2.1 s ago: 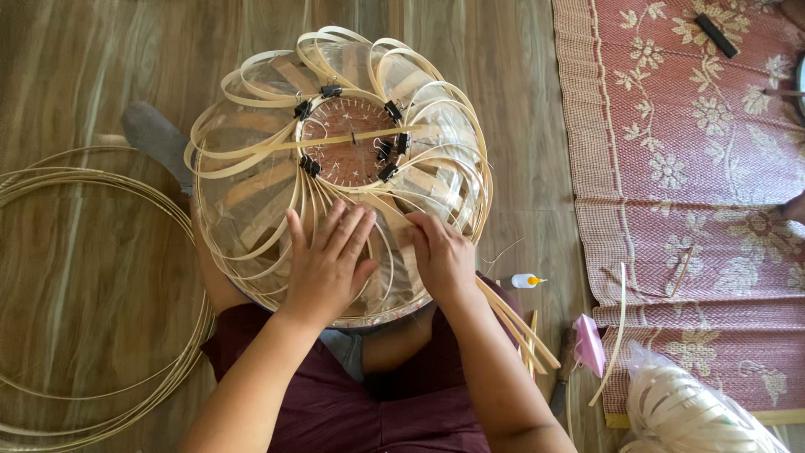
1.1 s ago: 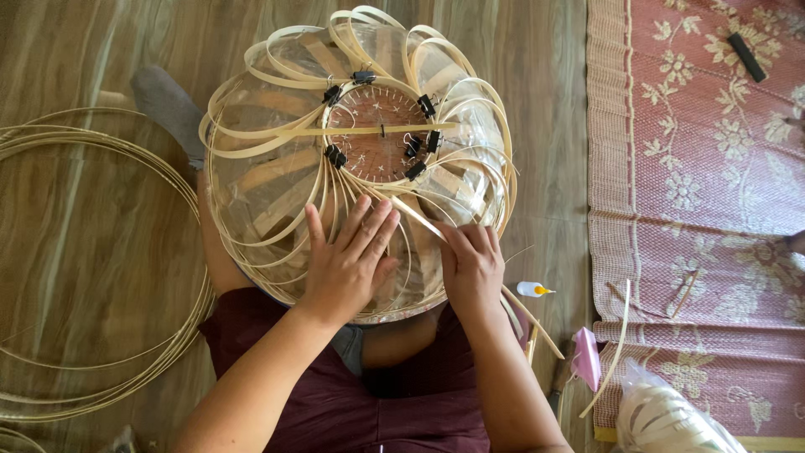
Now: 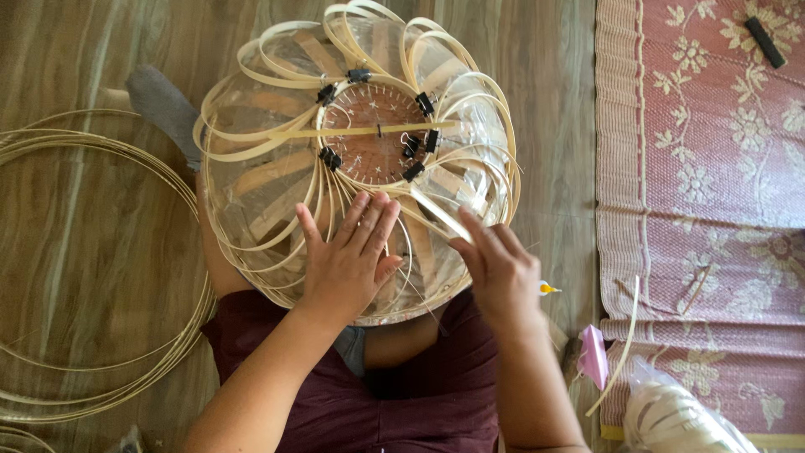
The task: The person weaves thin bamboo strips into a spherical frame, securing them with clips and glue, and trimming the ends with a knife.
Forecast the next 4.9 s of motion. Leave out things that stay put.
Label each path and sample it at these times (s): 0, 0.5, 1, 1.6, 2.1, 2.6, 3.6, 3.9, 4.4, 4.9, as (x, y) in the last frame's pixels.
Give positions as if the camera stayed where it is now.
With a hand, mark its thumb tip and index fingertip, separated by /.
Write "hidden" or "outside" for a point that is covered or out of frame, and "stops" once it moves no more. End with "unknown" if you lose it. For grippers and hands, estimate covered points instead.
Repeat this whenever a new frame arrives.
thin bamboo strip: (459, 230) (516, 262) (456, 233) (461, 244) (449, 258) (449, 261) (474, 257) (472, 236) (462, 234) (434, 221)
thin bamboo strip: hidden hidden hidden hidden hidden (491, 243) (506, 259) (474, 249) hidden hidden
left hand: (401, 259)/(393, 204) (410, 258)/(396, 200) (409, 254)/(394, 197) (405, 250)/(402, 199) (402, 245)/(399, 192) (393, 230)/(399, 195) (400, 247)/(389, 192) stops
right hand: (453, 237)/(464, 207) (455, 223)/(447, 208) (454, 229)/(451, 220) (431, 200)/(429, 194) (403, 237)/(403, 234) (669, 293)/(669, 285) (442, 237)/(434, 225) (433, 215)/(432, 205) (428, 216)/(425, 207) (446, 209)/(444, 192)

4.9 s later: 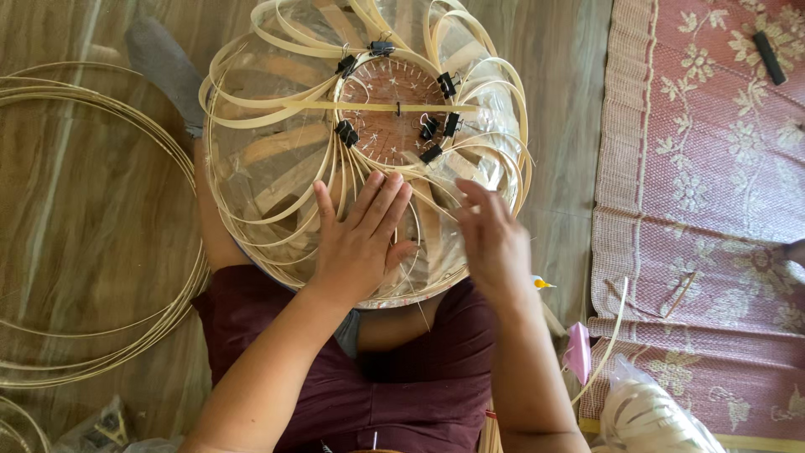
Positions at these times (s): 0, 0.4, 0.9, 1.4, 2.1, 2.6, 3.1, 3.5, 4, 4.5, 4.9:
small glue bottle with yellow nozzle: (540, 283) (540, 283) (540, 283) (540, 283) (540, 283) (528, 290) (626, 273) (512, 210) (424, 201) (398, 197) (390, 198)
thin bamboo strip: (450, 216) (494, 231) (495, 238) (495, 248) (495, 252) (485, 248) (489, 253) (478, 256) hidden hidden hidden
thin bamboo strip: hidden hidden (516, 288) (512, 286) (507, 236) (497, 241) (500, 246) (486, 247) hidden hidden hidden
left hand: (417, 245)/(404, 185) (418, 246)/(406, 185) (417, 247)/(405, 185) (416, 248)/(404, 184) (422, 236)/(409, 170) (415, 232)/(407, 176) (419, 233)/(397, 175) (403, 245)/(392, 191) (402, 244)/(389, 190) (405, 244)/(387, 205) (405, 243)/(386, 201)
right hand: (465, 206)/(464, 189) (468, 208)/(458, 191) (445, 199)/(436, 186) (439, 196)/(429, 183) (651, 260)/(653, 252) (523, 289)/(562, 283) (619, 274)/(628, 270) (501, 228)/(523, 198) (405, 213)/(427, 178) (385, 206)/(404, 174) (385, 205)/(404, 174)

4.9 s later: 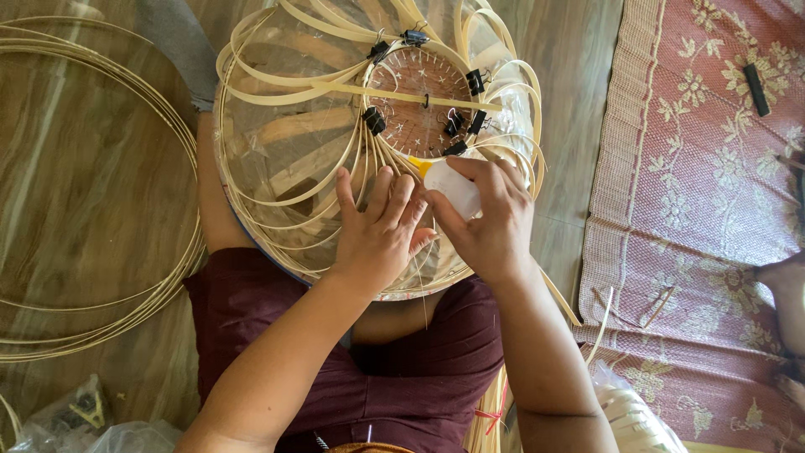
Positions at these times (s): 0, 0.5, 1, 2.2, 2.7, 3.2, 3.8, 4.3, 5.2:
small glue bottle with yellow nozzle: (449, 184) (461, 188) (470, 190) (512, 292) stops
black binder clip: (454, 125) (454, 125) (454, 125) (454, 125) (454, 125) hidden hidden (384, 159) (387, 161)
thin bamboo strip: hidden hidden hidden (532, 242) (507, 256) (469, 235) (469, 239) hidden hidden
thin bamboo strip: hidden hidden hidden (541, 233) (517, 246) (476, 225) (476, 229) hidden hidden
left hand: (433, 235)/(419, 191) (433, 233)/(428, 179) (431, 231)/(426, 174) (432, 224)/(435, 168) (424, 233)/(421, 178) (418, 241)/(413, 183) stops
right hand: (432, 193)/(458, 162) (442, 196)/(469, 169) (449, 196)/(477, 170) (501, 279)/(515, 274) (626, 240)/(629, 230) (440, 122)/(422, 113) (429, 115)/(424, 109) (388, 158)/(388, 148) (390, 148)/(390, 144)

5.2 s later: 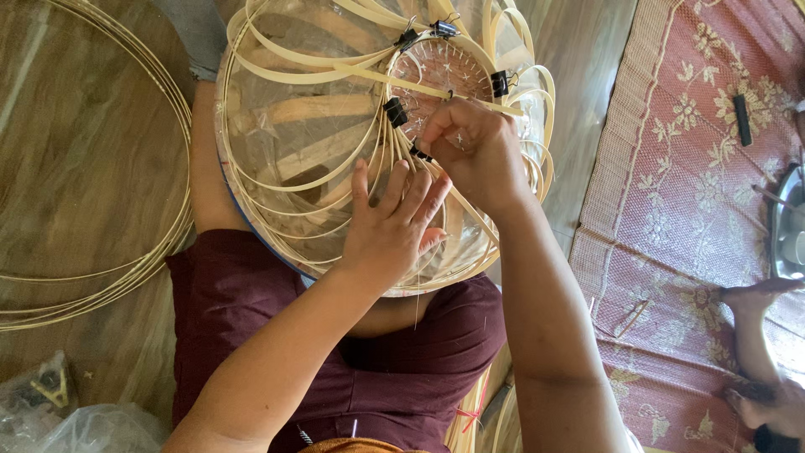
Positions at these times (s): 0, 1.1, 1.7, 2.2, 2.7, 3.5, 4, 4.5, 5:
wooden-handled knife: (497, 396) (497, 396) (497, 396) (497, 396) (497, 396) (530, 379) (553, 366) (360, 363) (347, 332)
black binder clip: (421, 152) (477, 131) (477, 131) (477, 131) (477, 131) (477, 131) (477, 131) hidden hidden
thin bamboo strip: hidden (532, 198) (532, 198) (532, 198) (532, 198) (532, 198) (532, 198) (532, 198) (494, 199)
left hand: (443, 237)/(445, 175) (457, 207)/(454, 170) (419, 250)/(418, 207) (334, 255)/(316, 214) unknown
right hand: (430, 140)/(432, 136) (413, 289)/(413, 272) (491, 295)/(483, 282) (469, 334)/(473, 331) (461, 331)/(467, 322) (515, 355)/(531, 353) (536, 370)/(541, 368) (458, 320)/(460, 321) (507, 332)/(506, 308)

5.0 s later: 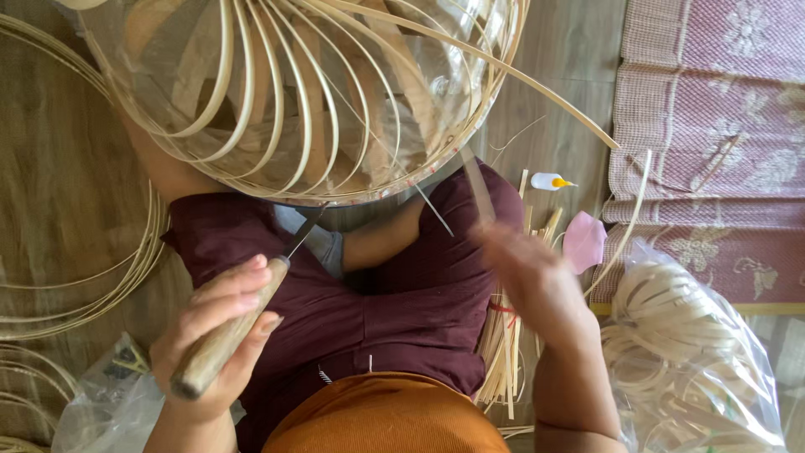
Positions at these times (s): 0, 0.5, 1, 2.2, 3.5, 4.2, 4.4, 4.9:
wooden-handled knife: (252, 302) (227, 296) (208, 306) (257, 314) (267, 299) (267, 302) (263, 309) (548, 212)
thin bamboo strip: (434, 94) (412, 93) (411, 91) (425, 103) stops
thin bamboo strip: (484, 55) (484, 55) (484, 55) (458, 99) (442, 101) (441, 104) (448, 96) (448, 96)
left hand: (277, 316)/(248, 296) (257, 307)/(232, 291) (236, 311)/(203, 297) (298, 322)/(271, 306) (302, 312)/(278, 297) (302, 314)/(279, 299) (300, 319)/(274, 302) (385, 265)/(382, 216)
right hand: (493, 253)/(486, 225) (365, 229)/(352, 212) (351, 212)/(331, 202) (405, 203)/(409, 193) (380, 196)/(387, 188) (377, 196)/(380, 188) (382, 207)/(390, 189) (538, 231)/(544, 222)

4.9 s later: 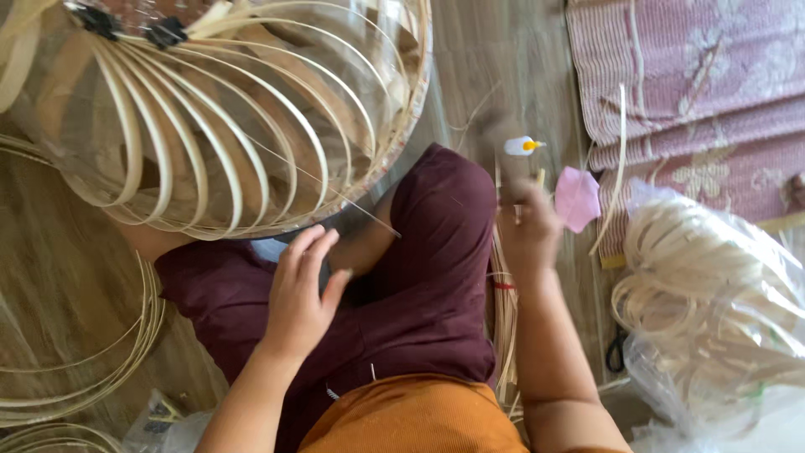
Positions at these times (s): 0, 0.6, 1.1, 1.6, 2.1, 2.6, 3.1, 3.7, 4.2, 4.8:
round woven bamboo frame on mold: (208, 76) (208, 76) (194, 63) (226, 71) (230, 59) (230, 62) (210, 65) stops
wooden-handled knife: (509, 176) (502, 242) (502, 244) (502, 244) (502, 244) (502, 244) (502, 244) hidden hidden hidden
thin bamboo strip: (522, 231) (522, 231) (522, 231) (522, 231) (531, 176) (535, 189) (532, 174) (519, 194) (520, 198) (519, 190)
left hand: (348, 273)/(329, 226) (334, 253)/(307, 212) (303, 258)/(228, 233) (167, 260)/(125, 208) (241, 261)/(196, 238) (209, 259)/(172, 226) (233, 270)/(198, 246) (199, 275)/(167, 253) (186, 278)/(155, 256) (225, 292)/(174, 262)
right hand: (499, 200)/(503, 189) (499, 196)/(510, 181) (414, 120)/(397, 112) (351, 272)/(344, 254) (522, 187)/(521, 187) (508, 191)/(512, 192) (530, 170)/(535, 179) (502, 202)/(510, 208) (509, 219)/(529, 213) (550, 166)/(551, 167)

